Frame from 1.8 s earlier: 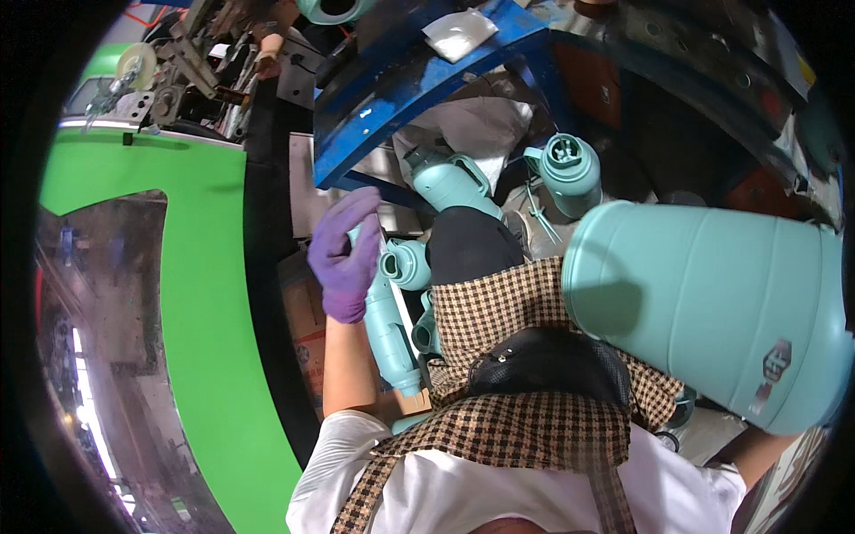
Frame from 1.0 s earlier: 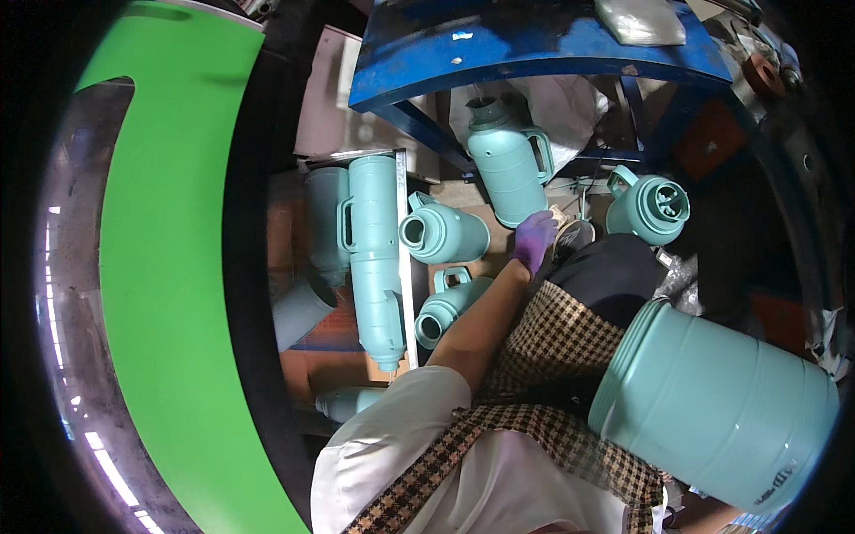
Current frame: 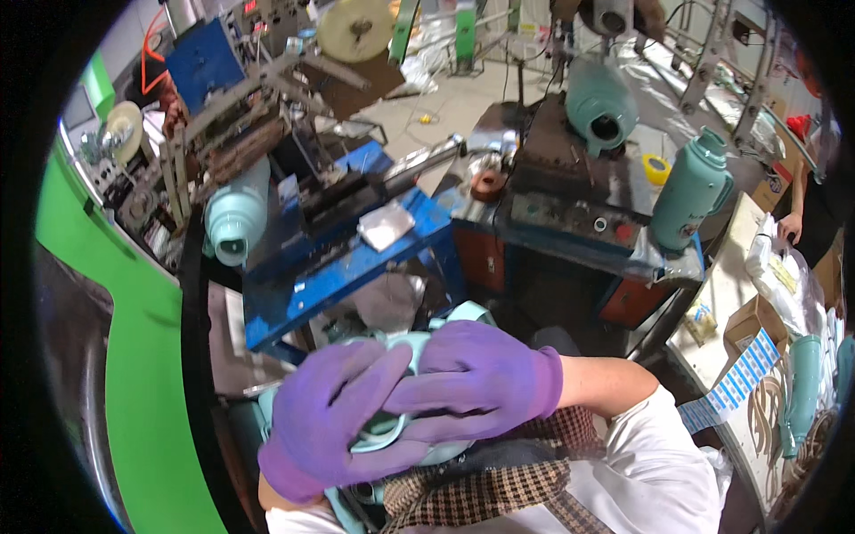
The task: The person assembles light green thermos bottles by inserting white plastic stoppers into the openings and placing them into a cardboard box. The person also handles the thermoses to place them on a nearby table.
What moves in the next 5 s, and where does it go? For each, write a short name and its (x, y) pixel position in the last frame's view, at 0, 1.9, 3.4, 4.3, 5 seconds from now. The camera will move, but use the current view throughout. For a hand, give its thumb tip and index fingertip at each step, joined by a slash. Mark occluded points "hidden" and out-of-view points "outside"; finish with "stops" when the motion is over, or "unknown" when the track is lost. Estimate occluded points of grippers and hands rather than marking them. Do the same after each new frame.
light green thermos shell with printed logo: (401, 380) (612, 461) stops
light green thermos shell: (600, 104) (621, 102) hidden (598, 99) hidden
left hand: (418, 441)/(406, 365) (593, 155)/(563, 138) (636, 122)/(594, 79) (602, 126)/(582, 103) (507, 369)/(511, 363)
right hand: (430, 432)/(400, 400) (753, 363)/(766, 350) (552, 440)/(547, 432) (557, 445)/(552, 435) (658, 425)/(659, 409)

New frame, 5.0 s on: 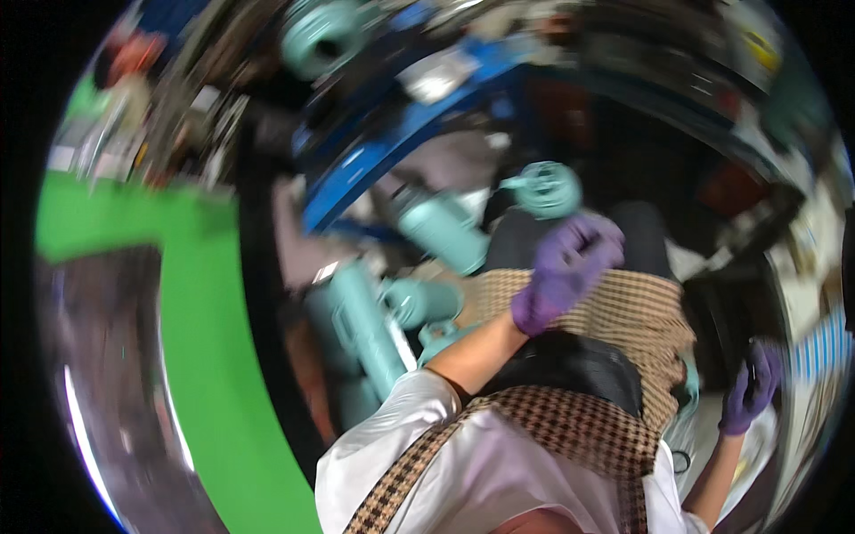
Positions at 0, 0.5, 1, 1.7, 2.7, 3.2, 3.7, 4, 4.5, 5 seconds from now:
light green thermos shell: (421, 300) (421, 300) (364, 299) (493, 237) (483, 188) (479, 174) (499, 172) (485, 161) (773, 352) hidden
left hand: (605, 247)/(611, 240) (409, 331)/(383, 318) (331, 304)/(324, 316) (390, 317)/(406, 281) unknown
right hand: (748, 366)/(755, 348) (474, 298)/(449, 292) (559, 254)/(546, 243) (597, 262)/(581, 194) unknown

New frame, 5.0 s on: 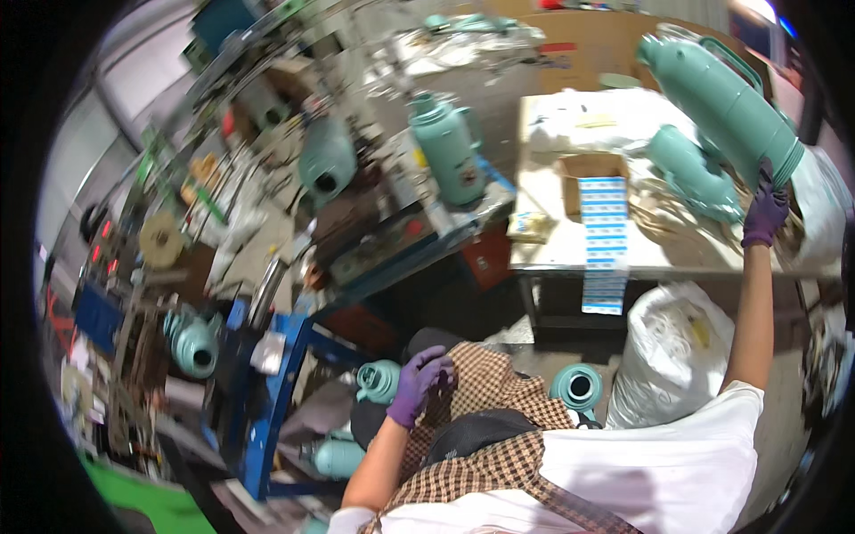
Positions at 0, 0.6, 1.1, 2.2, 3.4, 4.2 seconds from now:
light green thermos shell: (724, 107) (647, 141) (658, 159) stops
light green thermos shell: outside outside outside outside outside (304, 495)
left hand: (441, 360)/(444, 348) (363, 410)/(362, 402) (389, 409)/(384, 402) (400, 404)/(391, 395) outside (359, 464)/(310, 455)
right hand: (761, 172)/(768, 160) (660, 133)/(677, 125) (497, 99)/(492, 106) (402, 326)/(394, 324) (370, 428)/(362, 432) (364, 458)/(334, 453)

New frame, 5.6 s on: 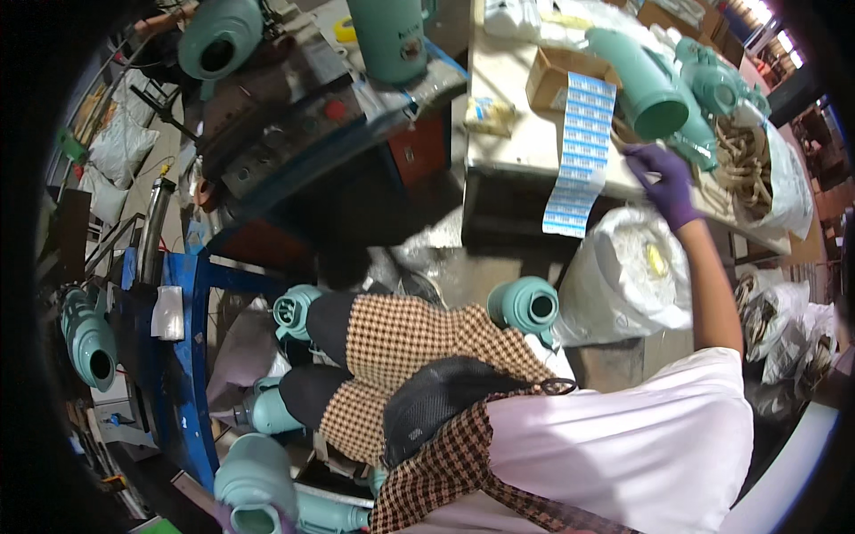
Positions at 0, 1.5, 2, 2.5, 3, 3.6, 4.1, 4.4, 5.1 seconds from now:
light green thermos shell with printed logo: (524, 306) (524, 306) (524, 306) (524, 306) (524, 306) (524, 306) (510, 301) (529, 253) (313, 220)
light green thermos shell: (256, 483) (265, 494) (272, 438) (268, 458) (261, 459) (260, 456) (292, 452) (285, 456) outside
white plastic ring stopper: hidden hidden (311, 435) (357, 373) hidden hidden hidden hidden hidden
left hand: (296, 476)/(242, 466) (312, 441)/(270, 432) (328, 427)/(287, 415) (314, 435)/(266, 426) (316, 428)/(275, 423) (323, 415)/(282, 404) (292, 454)/(284, 479) (293, 474)/(291, 495) (285, 533)/outside
right hand: (621, 180)/(620, 173) (315, 450)/(304, 452) (355, 436)/(326, 433) (377, 404)/(351, 389) (308, 442)/(302, 441) (337, 433)/(310, 435) (538, 327)/(542, 309) (586, 291)/(583, 278) (416, 194)/(391, 182)

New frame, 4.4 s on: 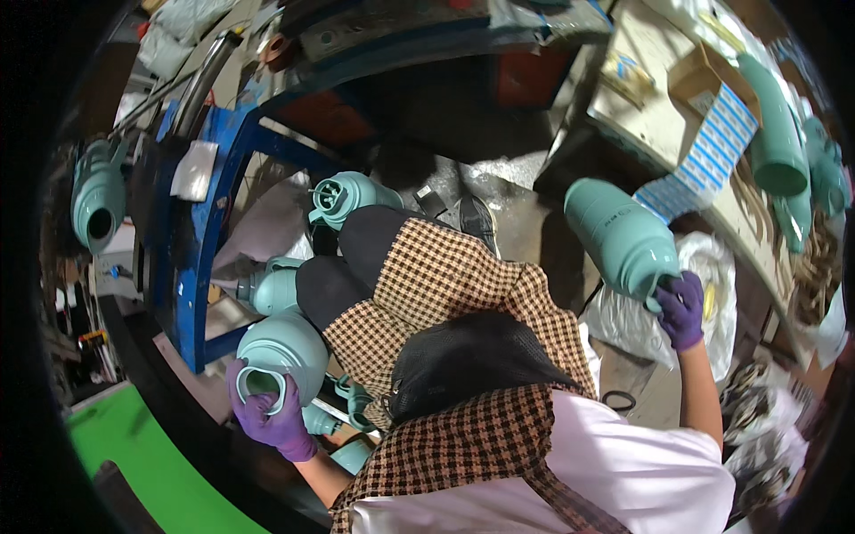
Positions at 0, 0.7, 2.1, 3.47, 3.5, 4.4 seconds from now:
light green thermos shell with printed logo: (621, 240) (420, 101) (343, 347) hidden hidden hidden
light green thermos shell: (281, 360) (246, 433) (260, 365) stops
light green thermos shell: (366, 492) (366, 492) (366, 492) (302, 390) (300, 401) (282, 386)
left hand: (281, 376)/(271, 399) (248, 428)/(254, 446) (396, 488)/(393, 488) (326, 385)/(262, 368) (322, 384)/(263, 373) (321, 347)/(290, 336)
right hand: (651, 306)/(657, 293) (569, 126)/(550, 97) (331, 346)/(315, 342) (296, 366)/(277, 356) (306, 364)/(282, 359) (374, 343)/(349, 336)

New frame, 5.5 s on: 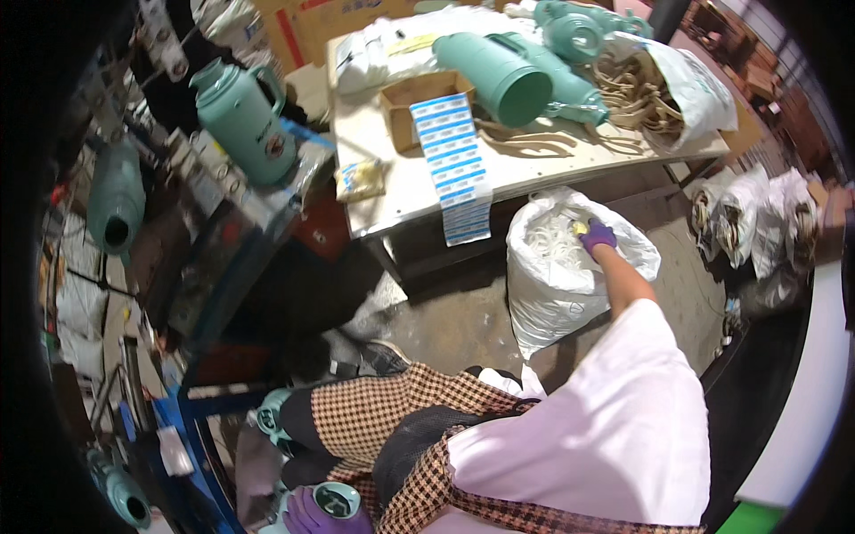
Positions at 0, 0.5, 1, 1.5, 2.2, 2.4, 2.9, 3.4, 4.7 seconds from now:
light green thermos shell: (318, 511) (312, 527) outside outside outside outside outside (276, 498) (287, 471)
yellow-handled cutting tool: (580, 228) (505, 315) (303, 492) (332, 491) (363, 488) (361, 485) (426, 313) (564, 165) (413, 302)
white sack of plastic rings: (568, 267) (568, 267) (568, 267) (568, 267) (568, 267) (568, 267) (568, 267) (568, 267) (446, 288)
left hand: (338, 486)/(309, 483) (331, 491)/(297, 489) (330, 507)/(278, 502) (350, 487)/(319, 482) (361, 503)/(337, 505) outside outside (348, 533)/outside (376, 511)/(369, 507)
right hand: (580, 235)/(591, 222) (566, 214)/(563, 205) (308, 477)/(288, 478) (357, 485)/(352, 487) (374, 494)/(386, 477) (347, 496)/(369, 489) (441, 322)/(408, 305) (557, 187)/(545, 170) (385, 293)/(403, 288)

